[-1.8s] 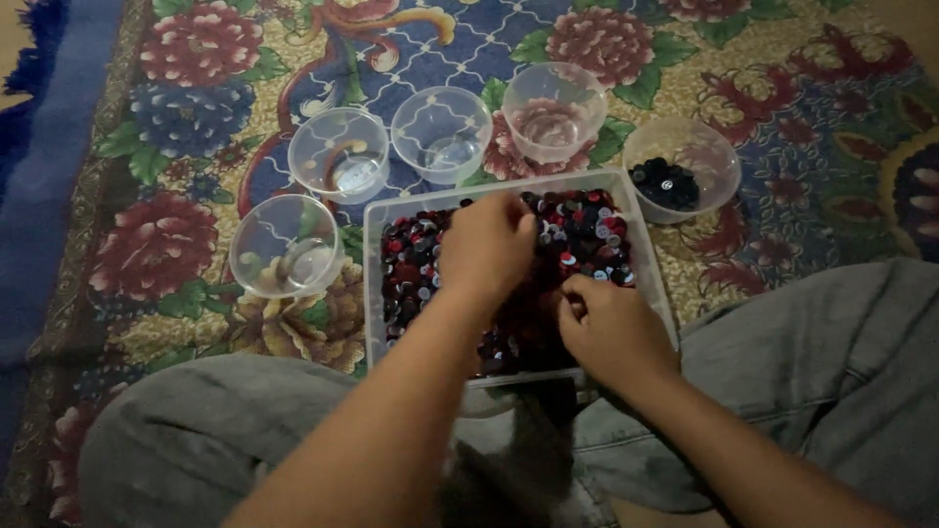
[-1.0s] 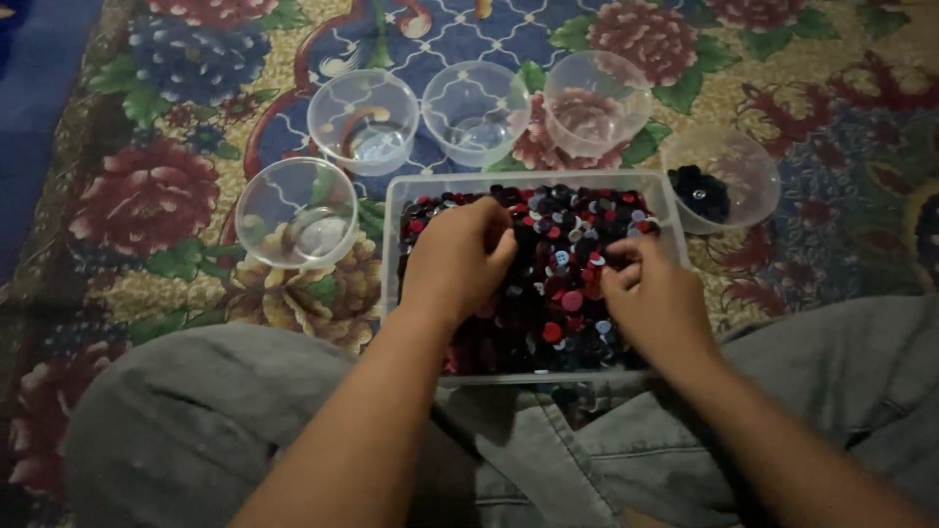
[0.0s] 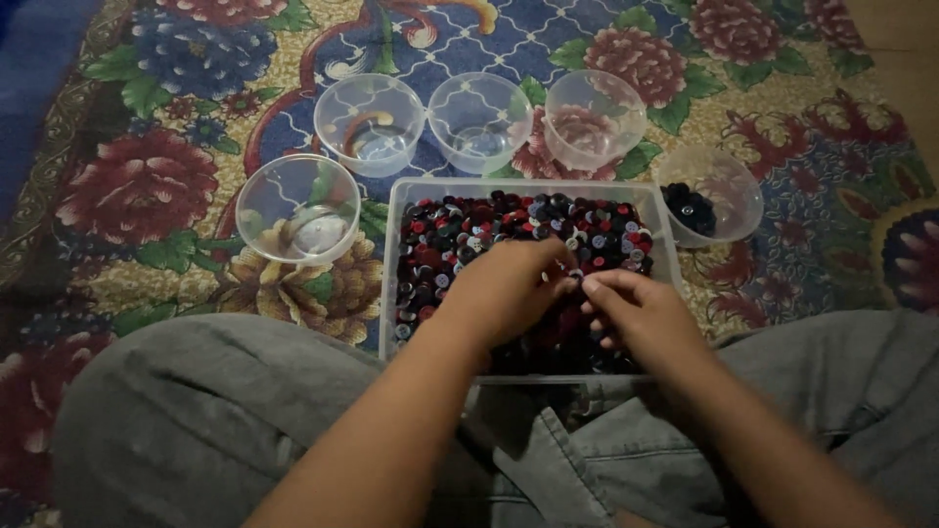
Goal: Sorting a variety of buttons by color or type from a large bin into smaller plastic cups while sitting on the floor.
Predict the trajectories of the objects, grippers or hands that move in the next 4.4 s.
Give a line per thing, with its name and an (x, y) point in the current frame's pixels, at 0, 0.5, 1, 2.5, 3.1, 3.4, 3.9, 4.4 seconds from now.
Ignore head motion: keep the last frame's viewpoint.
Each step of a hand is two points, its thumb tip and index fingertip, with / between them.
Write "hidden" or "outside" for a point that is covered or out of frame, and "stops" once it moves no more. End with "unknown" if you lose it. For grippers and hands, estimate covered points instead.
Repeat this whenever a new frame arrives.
small dark button: (582, 279) (592, 293) (691, 208) hidden hidden hidden hidden hidden
left hand: (561, 283)/(563, 270) (554, 281)/(548, 270) (545, 289)/(541, 277) (493, 272)/(490, 265) (519, 265)/(511, 259) (502, 239)/(493, 233) (509, 240)/(501, 234) (513, 236)/(516, 233)
right hand: (590, 288)/(585, 286) (592, 309)/(596, 296) (693, 227)/(692, 227) (611, 298)/(596, 301) (575, 275)/(585, 258) (583, 285)/(594, 270) (603, 299)/(616, 293) (602, 300)/(613, 298)

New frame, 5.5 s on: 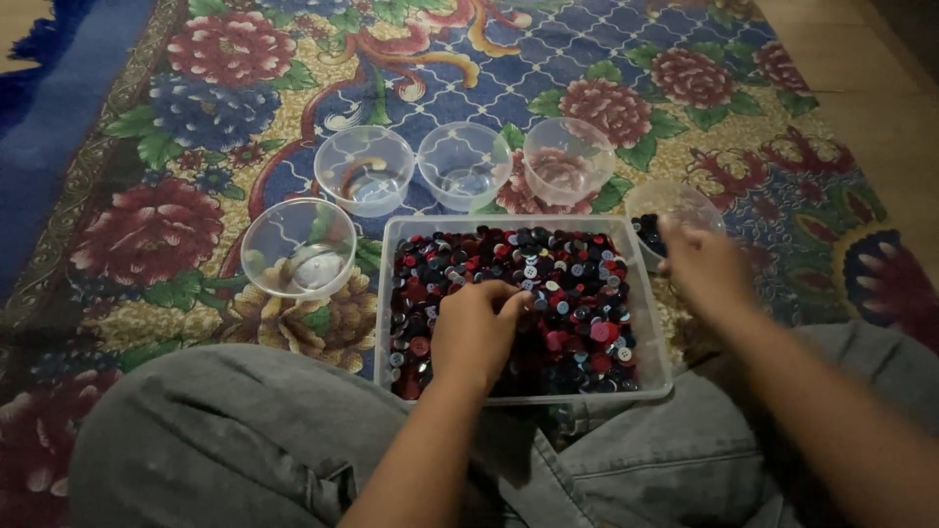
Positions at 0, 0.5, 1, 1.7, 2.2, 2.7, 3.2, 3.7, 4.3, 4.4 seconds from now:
small dark button: (527, 292) (519, 292) (666, 209) hidden hidden hidden hidden hidden hidden hidden
small dark button: hidden hidden hidden hidden hidden hidden (567, 294) (576, 286) (662, 218) hidden
small dark button: hidden hidden hidden hidden hidden hidden hidden (508, 284) (535, 286) (529, 284)
left hand: (523, 300)/(522, 300) (514, 295)/(510, 297) (658, 217)/(642, 220) (509, 298)/(499, 294) (504, 282)/(503, 283) (486, 252)/(513, 255) (496, 273)/(509, 267) (514, 288)/(510, 287) (527, 292)/(534, 288) (522, 292)/(527, 285)
right hand: (657, 226)/(656, 257) (566, 351)/(561, 346) (571, 362)/(582, 353) (570, 355)/(560, 354) (568, 328)/(570, 309) (566, 316)/(568, 305) (576, 300)/(570, 296) (588, 291)/(574, 286) (661, 232)/(661, 228) (655, 232)/(677, 208)

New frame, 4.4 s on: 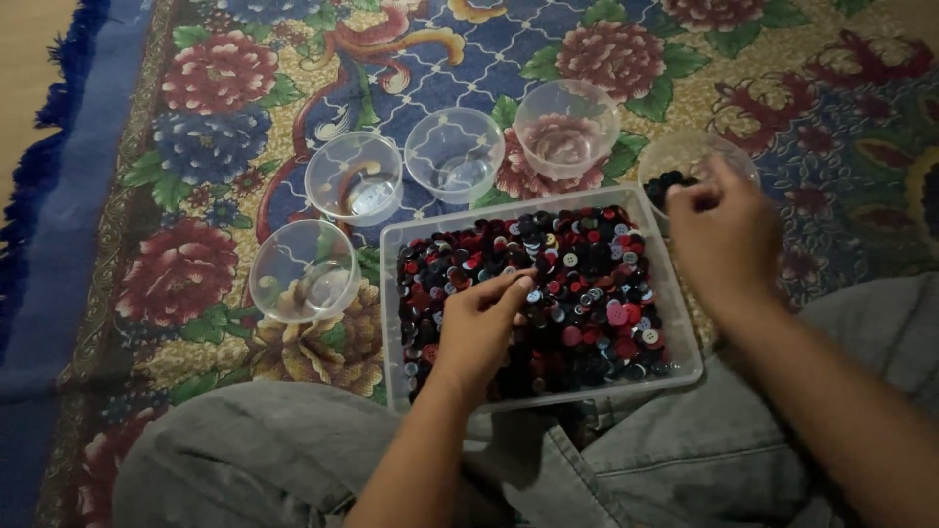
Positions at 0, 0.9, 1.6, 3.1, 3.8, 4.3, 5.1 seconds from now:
small dark button: (534, 276) (653, 185) hidden hidden hidden hidden hidden
left hand: (525, 287)/(535, 275) (648, 201)/(650, 204) (454, 327)/(431, 302) (481, 270)/(482, 258) (510, 274)/(506, 278) (519, 302)/(518, 287) (508, 275)/(502, 277)
right hand: (680, 196)/(710, 162) (584, 330)/(579, 290) (597, 343)/(601, 322) (579, 284)/(579, 256) (566, 311)/(567, 285) (583, 296)/(582, 286) (615, 283)/(612, 275)

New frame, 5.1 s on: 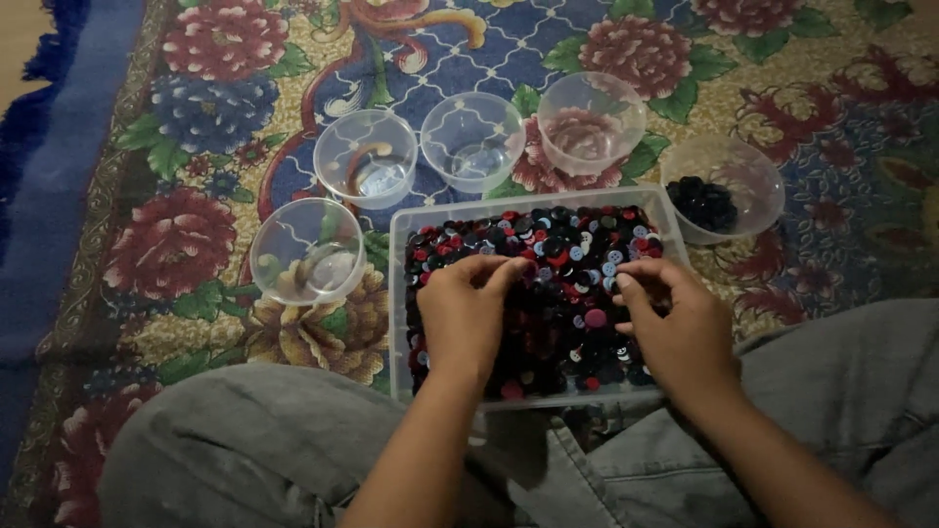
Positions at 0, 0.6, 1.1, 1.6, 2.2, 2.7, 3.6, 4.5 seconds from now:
small dark button: (618, 273) (732, 199) hidden hidden hidden hidden hidden hidden
small dark button: (524, 263) (484, 262) (552, 238) (703, 183) hidden hidden hidden hidden
left hand: (521, 267)/(513, 270) (475, 265)/(494, 279) (550, 244)/(555, 254) (695, 186)/(694, 195) (486, 311)/(494, 297) (516, 289)/(517, 279) (561, 268)/(554, 261) (544, 291)/(537, 286)
right hand: (627, 281)/(623, 273) (739, 207)/(713, 220) (634, 253)/(634, 253) (645, 296)/(631, 301) (606, 291)/(607, 281) (596, 304)/(594, 280) (603, 299)/(602, 286) (601, 318)/(592, 309)

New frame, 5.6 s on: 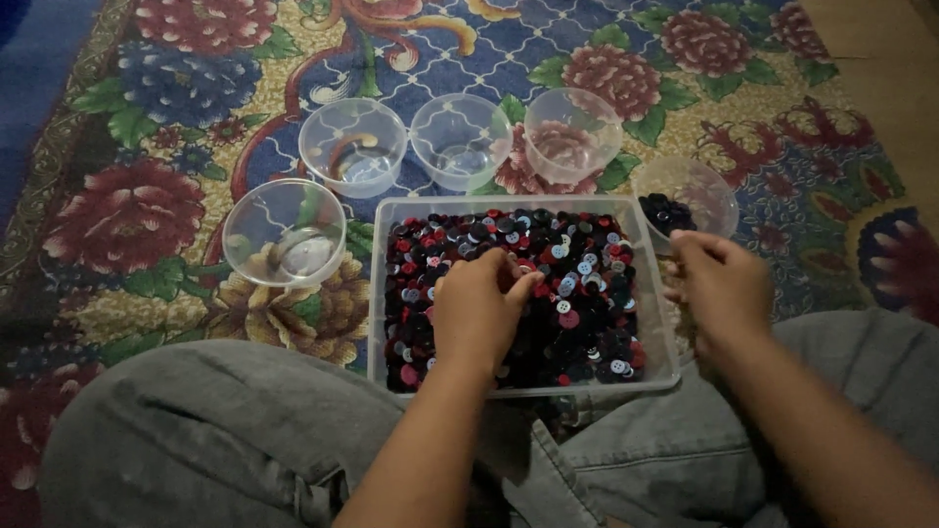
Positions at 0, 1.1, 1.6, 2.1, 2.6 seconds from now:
small dark button: hidden (617, 248) (667, 215) hidden hidden
left hand: (536, 280)/(515, 282) (526, 264)/(521, 247) (520, 303)/(514, 276) (524, 293)/(516, 284) (428, 247)/(418, 243)
right hand: (677, 238)/(678, 238) (619, 256)/(620, 250) (675, 235)/(675, 215) (623, 270)/(617, 255) (599, 301)/(585, 287)

